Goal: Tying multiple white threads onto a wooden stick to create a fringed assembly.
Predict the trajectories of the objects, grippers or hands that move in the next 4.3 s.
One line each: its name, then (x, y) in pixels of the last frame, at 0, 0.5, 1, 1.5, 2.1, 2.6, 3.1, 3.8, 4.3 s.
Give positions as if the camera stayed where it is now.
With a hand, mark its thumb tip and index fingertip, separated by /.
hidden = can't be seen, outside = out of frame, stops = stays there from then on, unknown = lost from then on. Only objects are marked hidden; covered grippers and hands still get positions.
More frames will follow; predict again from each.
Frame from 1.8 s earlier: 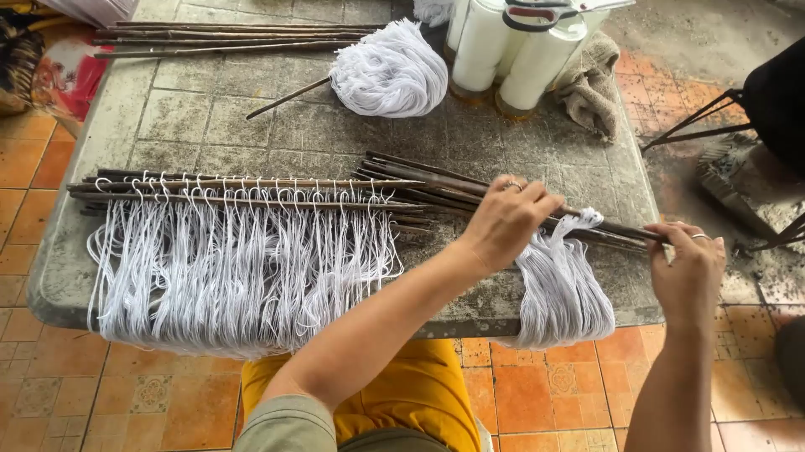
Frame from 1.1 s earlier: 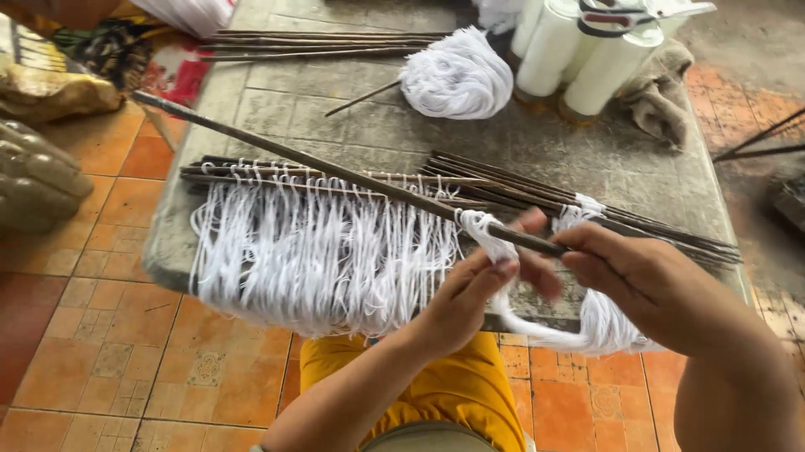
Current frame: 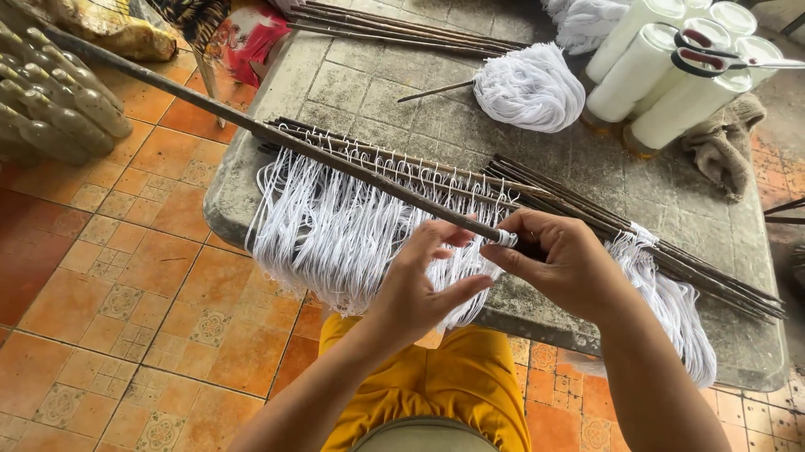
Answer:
dark wooden stick with white thread loops: (324, 157) (358, 158) (364, 175) (404, 178) (393, 192) (407, 202) (417, 210) (346, 167) (360, 161)
left hand: (490, 282)/(472, 237) (436, 232)/(439, 234) (456, 244)/(458, 249) (368, 215)/(376, 193) (405, 221)/(352, 161) (337, 206)/(334, 173) (256, 189)/(281, 192) (480, 282)/(479, 274) (478, 281)/(475, 269)
right hand: (492, 255)/(491, 250) (504, 259)/(503, 250) (508, 262)/(505, 254) (539, 271)/(536, 267) (532, 276)/(529, 270) (538, 275)/(532, 268) (554, 284)/(552, 279) (498, 266)/(497, 264) (493, 276)/(488, 241)

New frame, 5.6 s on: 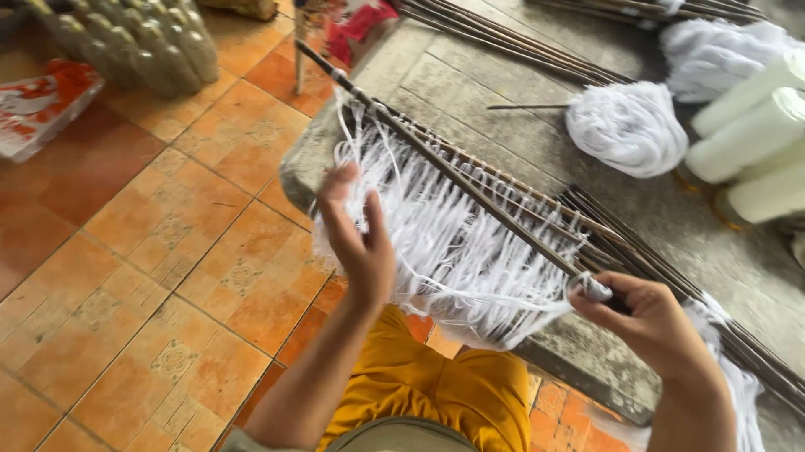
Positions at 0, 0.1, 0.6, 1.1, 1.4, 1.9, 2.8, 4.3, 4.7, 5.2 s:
dark wooden stick with white thread loops: (453, 176) (447, 166) (448, 167) (440, 182) (462, 157) (461, 153) (452, 182) (450, 191) (461, 180) (465, 186)
left hand: (367, 191)/(353, 171) (473, 253)/(481, 235) (444, 199)/(463, 202) (349, 152)/(365, 144) (444, 217)/(451, 207) (549, 282)/(552, 286) (389, 170)/(377, 142) (388, 176)/(412, 193) (411, 202)/(402, 179) (423, 199)/(413, 165)
right hand: (573, 305)/(571, 307) (573, 302)/(570, 298) (572, 301)/(565, 291) (572, 302)/(567, 272) (573, 288)/(575, 284) (571, 291)/(569, 278) (572, 304)/(571, 302) (574, 311)/(572, 302) (580, 308)/(577, 300) (585, 313)/(578, 303)

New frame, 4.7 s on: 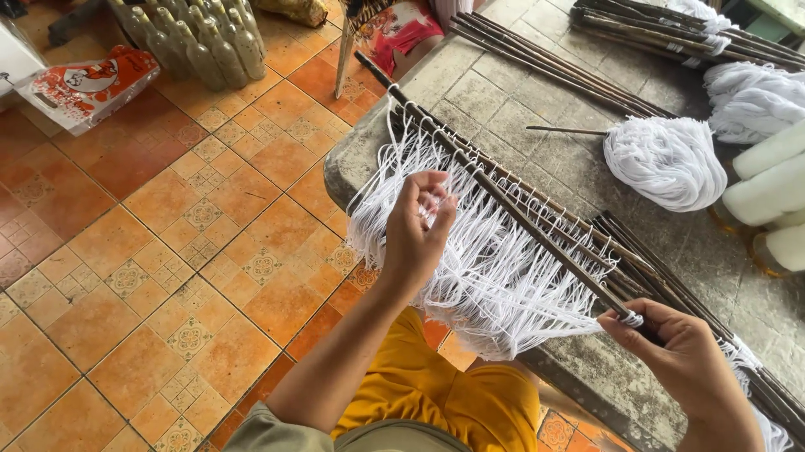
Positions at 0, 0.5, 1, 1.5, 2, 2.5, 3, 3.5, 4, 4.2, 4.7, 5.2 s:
dark wooden stick with white thread loops: (496, 192) (499, 198) (458, 183) (474, 184) (471, 192) (482, 201) (495, 219) (493, 221) (498, 214) (521, 196) (471, 202) (465, 192)
left hand: (450, 205)/(444, 183) (465, 203)/(461, 169) (570, 320)/(570, 267) (547, 289)/(553, 293) (523, 267)/(530, 266) (459, 207)/(472, 206) (321, 105)/(324, 101) (349, 120)/(347, 99) (368, 144)/(368, 112) (353, 171)/(354, 152) (582, 336)/(586, 306) (535, 267)/(544, 290)
right hand: (605, 328)/(601, 320) (609, 333)/(602, 324) (581, 321)/(574, 308) (589, 314)/(590, 309) (586, 320)/(591, 323) (592, 324)/(592, 319) (619, 353)/(617, 343) (616, 349)/(613, 346) (617, 346)/(616, 340) (628, 334)/(626, 337) (586, 319)/(585, 321) (577, 305)/(577, 306)

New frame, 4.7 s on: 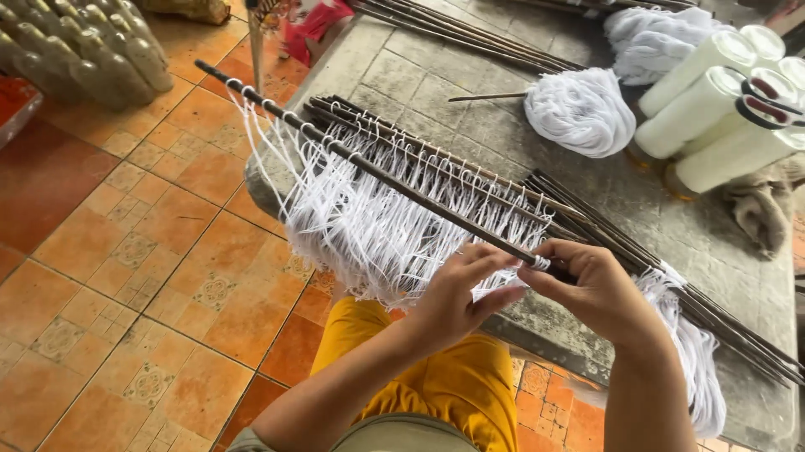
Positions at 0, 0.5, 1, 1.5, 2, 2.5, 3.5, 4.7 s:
dark wooden stick with white thread loops: (392, 183) (385, 174) (385, 162) (397, 167) (404, 154) (401, 165) (416, 147) (406, 155)
left hand: (519, 294)/(519, 263) (464, 236)/(477, 256) (440, 230)/(452, 245) (349, 169)/(368, 180) (413, 213)/(404, 192) (402, 196)/(414, 199) (511, 272)/(508, 266) (434, 220)/(432, 211)
right hand: (520, 276)/(520, 278) (511, 265)/(511, 266) (506, 270)/(506, 274) (525, 278)/(528, 276) (525, 267)/(528, 252) (522, 273)/(519, 267) (527, 267)/(532, 254) (530, 268)/(526, 262)

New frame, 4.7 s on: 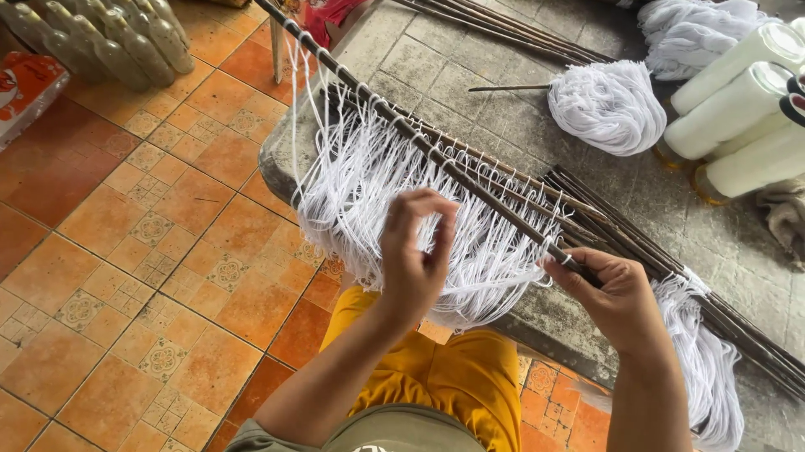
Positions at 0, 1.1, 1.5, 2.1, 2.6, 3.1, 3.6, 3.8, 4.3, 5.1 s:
dark wooden stick with white thread loops: (425, 147) (423, 145) (427, 149) (441, 145) (438, 138) (436, 145) (431, 156) (434, 157) (457, 201) (437, 184)
left hand: (452, 216)/(451, 207) (445, 214)/(446, 214) (476, 231)/(459, 190) (528, 268)/(520, 230) (496, 243)/(496, 224) (569, 314)/(576, 259) (527, 270)/(508, 213) (506, 256)/(480, 196) (442, 202)/(449, 152) (427, 196)/(437, 157)
right hand: (548, 270)/(544, 264) (553, 271)/(548, 266) (547, 267)/(544, 267) (578, 256)/(564, 252) (618, 256)/(589, 257) (647, 265)/(612, 270) (651, 260)/(620, 263) (653, 261)/(624, 264) (714, 298)/(662, 306) (610, 280)/(606, 270)

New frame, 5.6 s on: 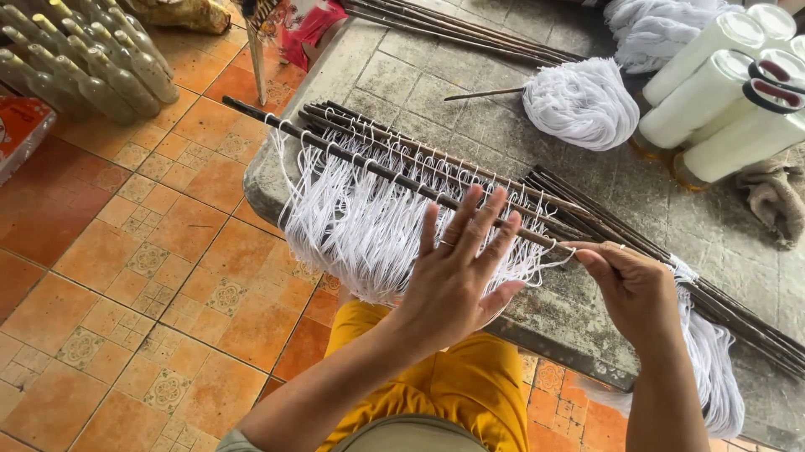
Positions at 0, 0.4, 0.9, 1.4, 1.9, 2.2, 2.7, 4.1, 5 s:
dark wooden stick with white thread loops: (413, 186) (415, 192) (416, 196) (429, 200) (436, 201) (435, 207) (446, 203) (451, 204) (442, 209)
left hand: (530, 284)/(518, 214) (515, 280)/(514, 222) (506, 277)/(494, 217) (411, 235)/(393, 190) (399, 230)/(388, 188) (415, 238)/(402, 198) (426, 248)/(418, 207) (315, 208)/(281, 160) (403, 232)/(382, 181)
right hand: (580, 256)/(568, 243) (579, 263)/(576, 252) (581, 265)/(578, 260) (601, 274)/(597, 265) (608, 279)/(608, 270) (604, 280)/(602, 272) (616, 278)/(615, 273) (623, 277)/(621, 270) (609, 279)/(606, 275)

